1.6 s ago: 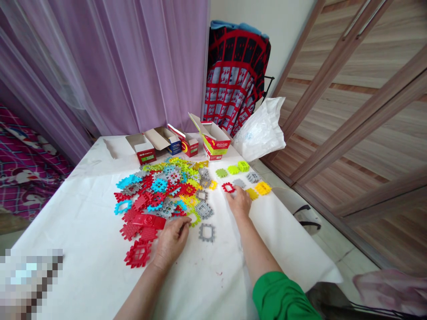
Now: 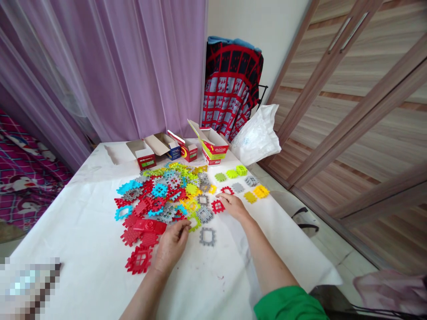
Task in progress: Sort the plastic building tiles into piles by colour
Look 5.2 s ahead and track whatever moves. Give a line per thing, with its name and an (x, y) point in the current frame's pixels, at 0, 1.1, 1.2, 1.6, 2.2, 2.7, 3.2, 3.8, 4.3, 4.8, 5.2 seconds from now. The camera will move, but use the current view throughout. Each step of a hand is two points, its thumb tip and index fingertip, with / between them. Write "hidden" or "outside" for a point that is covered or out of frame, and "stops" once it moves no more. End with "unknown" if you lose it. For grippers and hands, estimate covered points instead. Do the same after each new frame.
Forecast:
red square frame tile: (218, 206) (230, 201) (231, 200) (228, 190) stops
grey square frame tile: (203, 200) (203, 200) (203, 200) (203, 200) (203, 200) (203, 200) (203, 200) (204, 201) (210, 203) (218, 205) (218, 206)
right hand: (221, 197)/(215, 196) (229, 205)/(233, 198) (229, 204)/(233, 196) (226, 194)/(232, 185) (227, 195)/(231, 187) (227, 195)/(232, 187) (224, 197)/(222, 195) (203, 207)/(200, 203) (216, 199)/(214, 196) (227, 207)/(222, 200) (222, 213)/(218, 202)

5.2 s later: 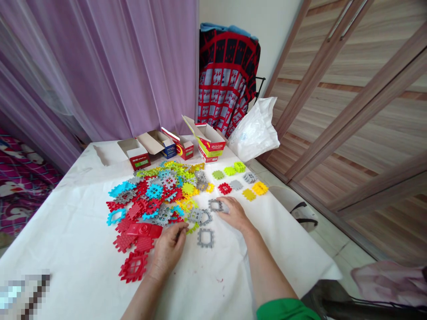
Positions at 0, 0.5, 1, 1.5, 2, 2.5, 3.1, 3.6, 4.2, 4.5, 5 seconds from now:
grey square frame tile: (216, 205) (217, 204) (218, 202) (256, 172) (253, 175) (250, 177) stops
grey square frame tile: (205, 217) (205, 217) (205, 217) (205, 217) (205, 217) (205, 217) (209, 217) (219, 204) (219, 205) (223, 204) (222, 203)
right hand: (220, 212)/(216, 201) (220, 211)/(219, 199) (220, 210)/(220, 199) (253, 177)/(261, 171) (251, 178)/(256, 172) (241, 187)/(239, 184) (207, 224)/(203, 212) (228, 203)/(227, 209) (222, 211)/(222, 203) (225, 208)/(228, 201) (225, 208)/(227, 202)

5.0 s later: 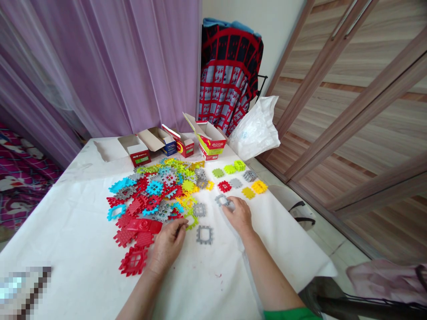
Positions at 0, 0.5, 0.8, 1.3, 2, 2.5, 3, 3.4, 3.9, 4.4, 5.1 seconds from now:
red square frame tile: (224, 186) (224, 186) (223, 185) (214, 189) stops
grey square frame tile: (250, 175) (250, 175) (250, 175) (250, 175) (250, 175) (250, 175) (250, 175) (250, 175) (250, 174) (250, 174) (227, 186)
grey square frame tile: (222, 201) (222, 201) (222, 201) (222, 202) (222, 202) (234, 194) (227, 187) stops
right hand: (225, 206)/(226, 200) (221, 190)/(226, 181) (220, 189)/(225, 181) (213, 193)/(217, 184) (224, 208)/(226, 202) (234, 200)/(236, 194) (227, 192)/(230, 187) (234, 187)/(232, 185) (251, 177)/(254, 172) (251, 175)/(254, 173) (228, 191)/(230, 185)

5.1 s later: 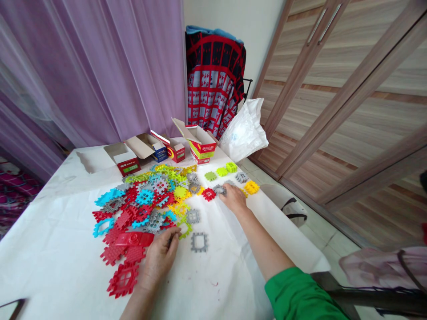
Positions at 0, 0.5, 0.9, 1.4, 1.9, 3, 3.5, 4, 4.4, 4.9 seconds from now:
grey square frame tile: (220, 189) (220, 189) (221, 188) (222, 185) (245, 174) (244, 175) (226, 197) (223, 201) stops
grey square frame tile: (220, 189) (220, 189) (220, 189) (220, 189) (220, 189) (220, 189) (220, 189) (220, 188) (219, 188) (235, 176)
right hand: (221, 194)/(223, 188) (221, 194)/(223, 187) (221, 193)/(223, 187) (223, 189)/(226, 183) (244, 178)/(249, 173) (243, 179)/(247, 174) (228, 201)/(229, 192) (221, 193)/(224, 190) (219, 193)/(222, 189) (235, 182)/(236, 174)

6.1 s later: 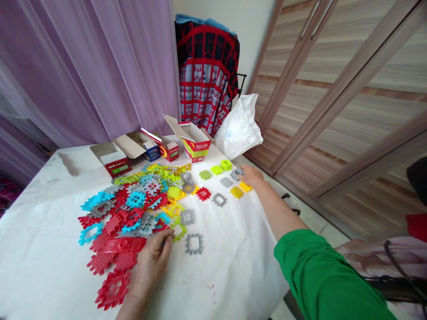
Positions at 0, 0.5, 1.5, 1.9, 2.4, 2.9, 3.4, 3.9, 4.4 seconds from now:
grey square frame tile: (219, 199) (219, 199) (215, 187) stops
grey square frame tile: (238, 168) (236, 174) (237, 172) (237, 172) (227, 177) (213, 188) (223, 190) (228, 182) (226, 181)
right hand: (239, 176)/(240, 169) (220, 206)/(222, 199) (235, 175)/(240, 169) (236, 175)/(239, 170) (225, 180)/(227, 173) (210, 192)/(213, 184) (220, 193)/(225, 183) (226, 184)/(231, 176) (224, 185)/(229, 177)

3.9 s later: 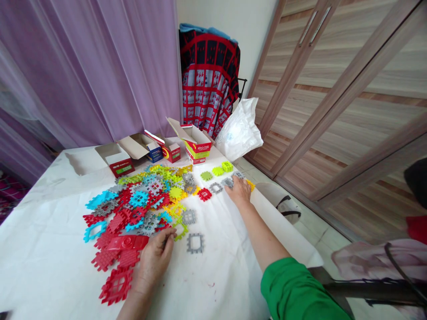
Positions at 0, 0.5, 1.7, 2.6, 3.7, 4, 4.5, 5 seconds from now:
grey lattice tile: (189, 216) (189, 216) (189, 216) (189, 216) (195, 213) (200, 212) (202, 212) (206, 202)
left hand: (171, 237)/(173, 231) (171, 237)/(174, 231) (171, 236)/(174, 231) (171, 238)/(176, 234) (179, 243)/(184, 238) (178, 243)/(183, 238) stops
right hand: (226, 185)/(232, 177) (225, 186)/(230, 178) (225, 188)/(227, 182) (209, 207)/(203, 206) (197, 216)/(194, 216) (203, 211)/(200, 203) (205, 217)/(203, 209) (211, 207)/(212, 195)

